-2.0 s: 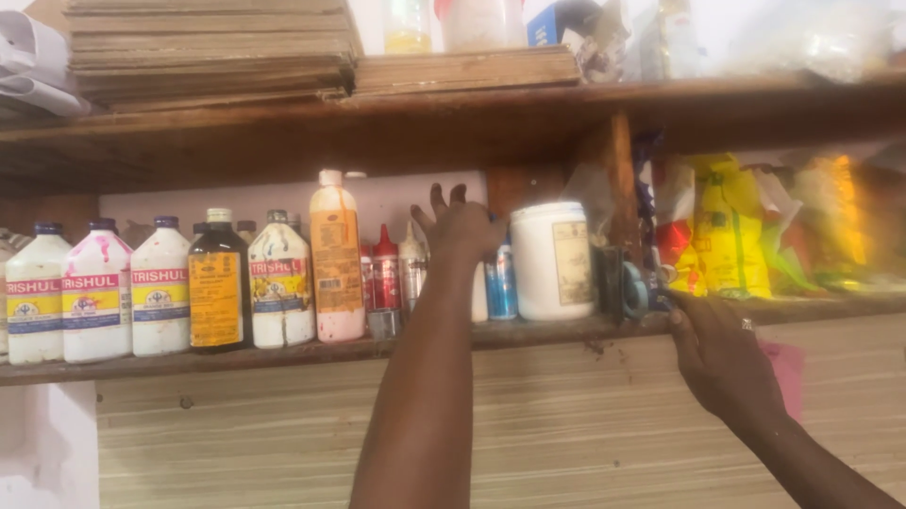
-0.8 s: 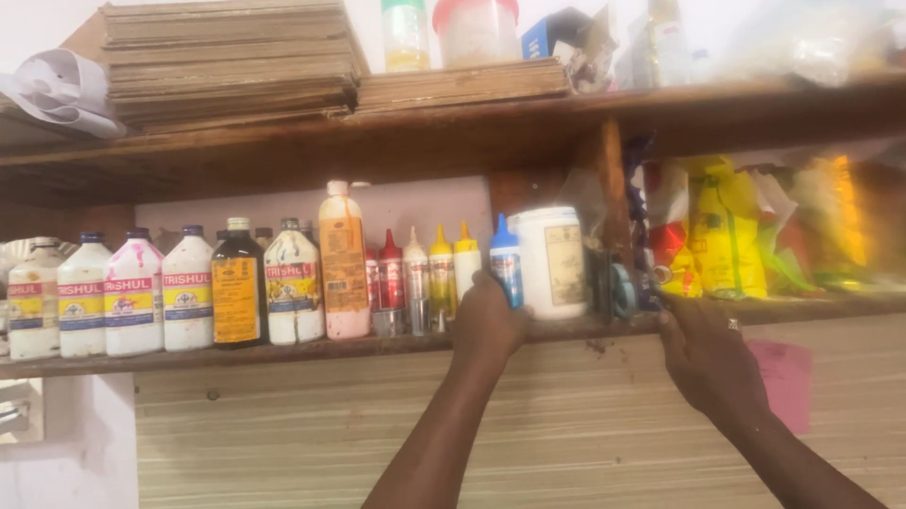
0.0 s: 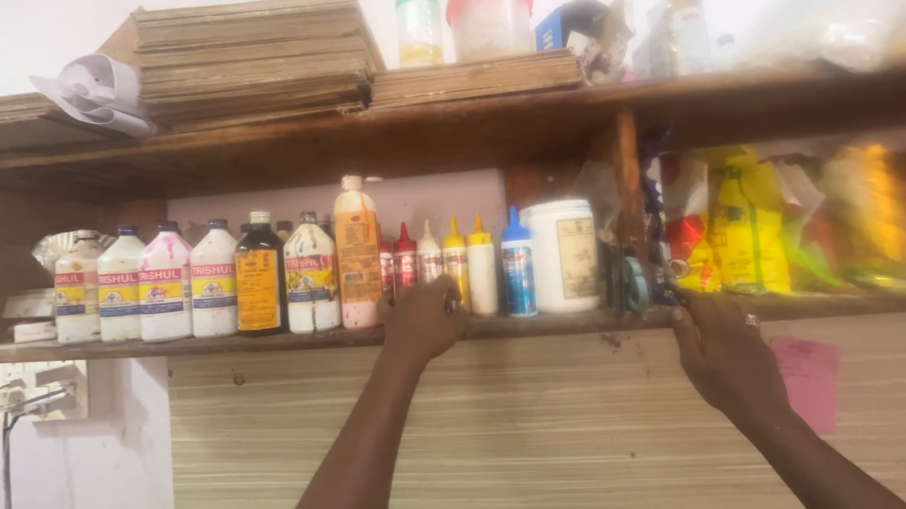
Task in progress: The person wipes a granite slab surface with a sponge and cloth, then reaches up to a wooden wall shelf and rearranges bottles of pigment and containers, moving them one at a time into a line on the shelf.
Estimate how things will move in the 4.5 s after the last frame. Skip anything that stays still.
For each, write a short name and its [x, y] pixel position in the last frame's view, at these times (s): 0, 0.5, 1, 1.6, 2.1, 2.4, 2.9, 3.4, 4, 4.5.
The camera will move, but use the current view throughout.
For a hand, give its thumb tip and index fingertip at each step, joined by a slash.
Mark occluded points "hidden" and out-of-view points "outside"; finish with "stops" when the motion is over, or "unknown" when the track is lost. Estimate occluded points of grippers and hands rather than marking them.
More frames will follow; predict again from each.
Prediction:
short wide steel tin: hidden hidden [437, 298] [521, 276] [671, 275] [751, 274] [737, 276] [719, 275] stops
small tall steel cup: [438, 305] [438, 305] [454, 298] [543, 277] [777, 266] [774, 271] stops
left hand: [462, 313]/[454, 301] [428, 295]/[426, 288] [428, 305]/[432, 285] [520, 277]/[525, 269] [758, 271]/[766, 255] [744, 277]/[756, 256] [733, 279]/[750, 247] [596, 294]/[610, 281] [438, 300]/[433, 300] [462, 304]/[443, 303]
right hand: [680, 315]/[686, 297] [609, 309]/[602, 300] [456, 307]/[435, 281] [546, 274]/[535, 266] [795, 267]/[781, 259] [793, 274]/[776, 259] [808, 269]/[808, 263] [746, 245]/[743, 240] [481, 219]/[483, 213] [467, 242]/[481, 200]

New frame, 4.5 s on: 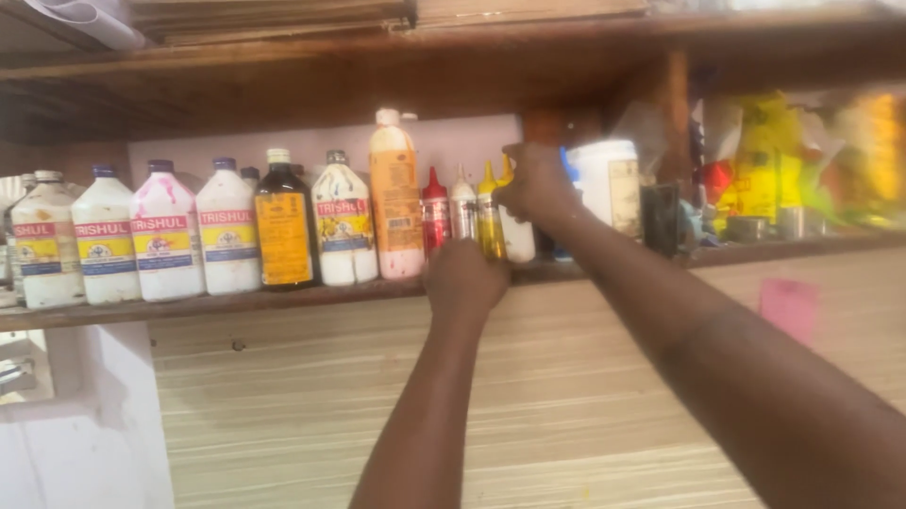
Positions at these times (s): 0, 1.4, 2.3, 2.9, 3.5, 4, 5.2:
blue squeeze bottle: [569, 181] [576, 206] [573, 208] [570, 210] [568, 209] [587, 205] [581, 210]
white squeeze bottle with yellow cap: [517, 223] [542, 207] [546, 208] [533, 208] [538, 207] [542, 207] [550, 208]
left hand: [503, 262]/[479, 262] [561, 243]/[526, 217] [575, 242]/[532, 219] [568, 239]/[499, 226] [563, 231]/[507, 205] [564, 240]/[526, 217] [562, 249]/[527, 231]
right hand: [501, 196]/[512, 150] [571, 245]/[590, 237] [591, 241]/[603, 224] [565, 184]/[567, 151] [569, 182]/[576, 169] [584, 219]/[600, 200] [586, 245]/[604, 227]

